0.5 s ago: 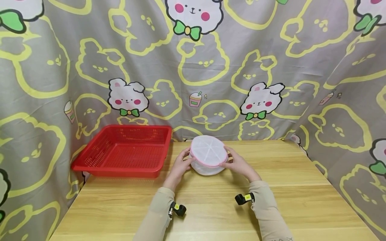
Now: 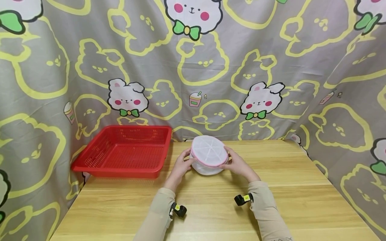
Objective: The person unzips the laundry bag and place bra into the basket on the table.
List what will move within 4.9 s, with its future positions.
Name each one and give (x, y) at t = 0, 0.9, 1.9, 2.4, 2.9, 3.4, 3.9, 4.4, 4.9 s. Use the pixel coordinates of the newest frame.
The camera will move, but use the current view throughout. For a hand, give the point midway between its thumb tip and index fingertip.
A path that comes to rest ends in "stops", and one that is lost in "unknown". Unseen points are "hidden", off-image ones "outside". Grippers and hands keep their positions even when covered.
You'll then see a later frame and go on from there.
white mesh laundry bag with pink trim: (209, 157) (208, 158) (209, 165) (215, 170) (218, 174) stops
left hand: (194, 154) (194, 154) (194, 157) (198, 161) (201, 164) stops
right hand: (223, 157) (221, 160) (222, 154) (233, 147) (250, 142) (253, 145) (252, 142) (246, 136) (241, 142)

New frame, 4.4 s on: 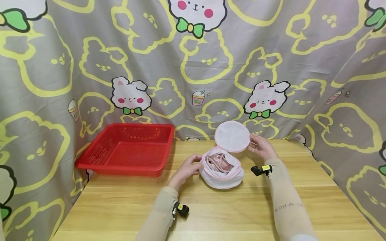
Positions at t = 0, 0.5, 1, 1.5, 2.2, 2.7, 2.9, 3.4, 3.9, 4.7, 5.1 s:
left hand: (204, 163) (204, 164) (205, 164) (205, 164) (205, 164) (205, 164) (204, 164) (202, 154) (211, 154) (219, 167) (221, 170)
right hand: (250, 136) (245, 141) (249, 145) (256, 148) (242, 160) (237, 162) stops

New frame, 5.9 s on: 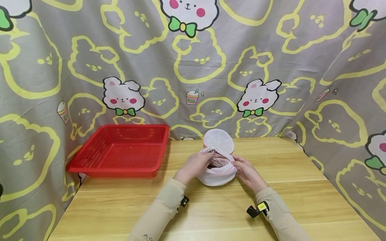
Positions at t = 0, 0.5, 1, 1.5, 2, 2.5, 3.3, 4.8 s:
pink satin bra: (218, 160) (218, 157) (216, 155) (217, 153) (217, 148) (210, 140) (181, 128) (138, 127)
left hand: (213, 161) (213, 156) (211, 153) (209, 149) (209, 145) (199, 138) (169, 130) (126, 131)

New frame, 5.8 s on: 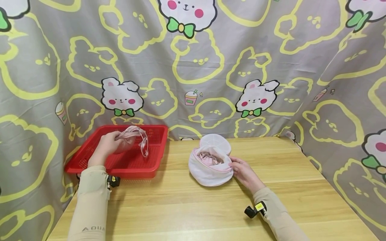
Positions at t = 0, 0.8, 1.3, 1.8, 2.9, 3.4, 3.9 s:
pink satin bra: (130, 137) (129, 147) (129, 153) (130, 156) stops

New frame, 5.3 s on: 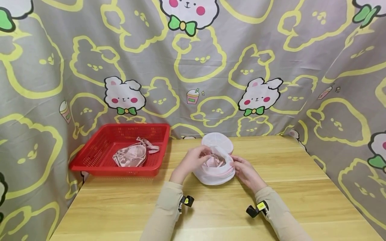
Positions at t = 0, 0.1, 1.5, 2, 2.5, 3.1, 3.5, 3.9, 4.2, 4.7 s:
pale pink satin bra: (213, 161) (213, 161) (213, 158) (213, 159) (213, 160) (211, 159) (211, 160) (212, 159) (210, 155) (207, 151)
left hand: (212, 155) (213, 157) (219, 169) (218, 171) (217, 174) (214, 173) (211, 170) (209, 164) (209, 161) (203, 154)

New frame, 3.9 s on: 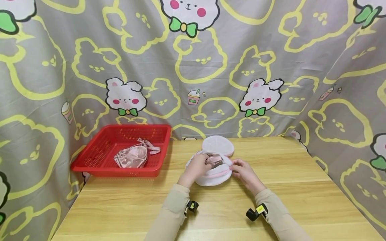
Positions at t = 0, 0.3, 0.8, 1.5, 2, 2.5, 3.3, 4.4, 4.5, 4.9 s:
pale pink satin bra: (213, 160) (211, 156) (208, 151) (203, 146) (200, 142) (191, 137) (169, 131) (141, 131) stops
left hand: (210, 165) (210, 161) (204, 155) (198, 145) (194, 141) (185, 136) (163, 130) (135, 131) stops

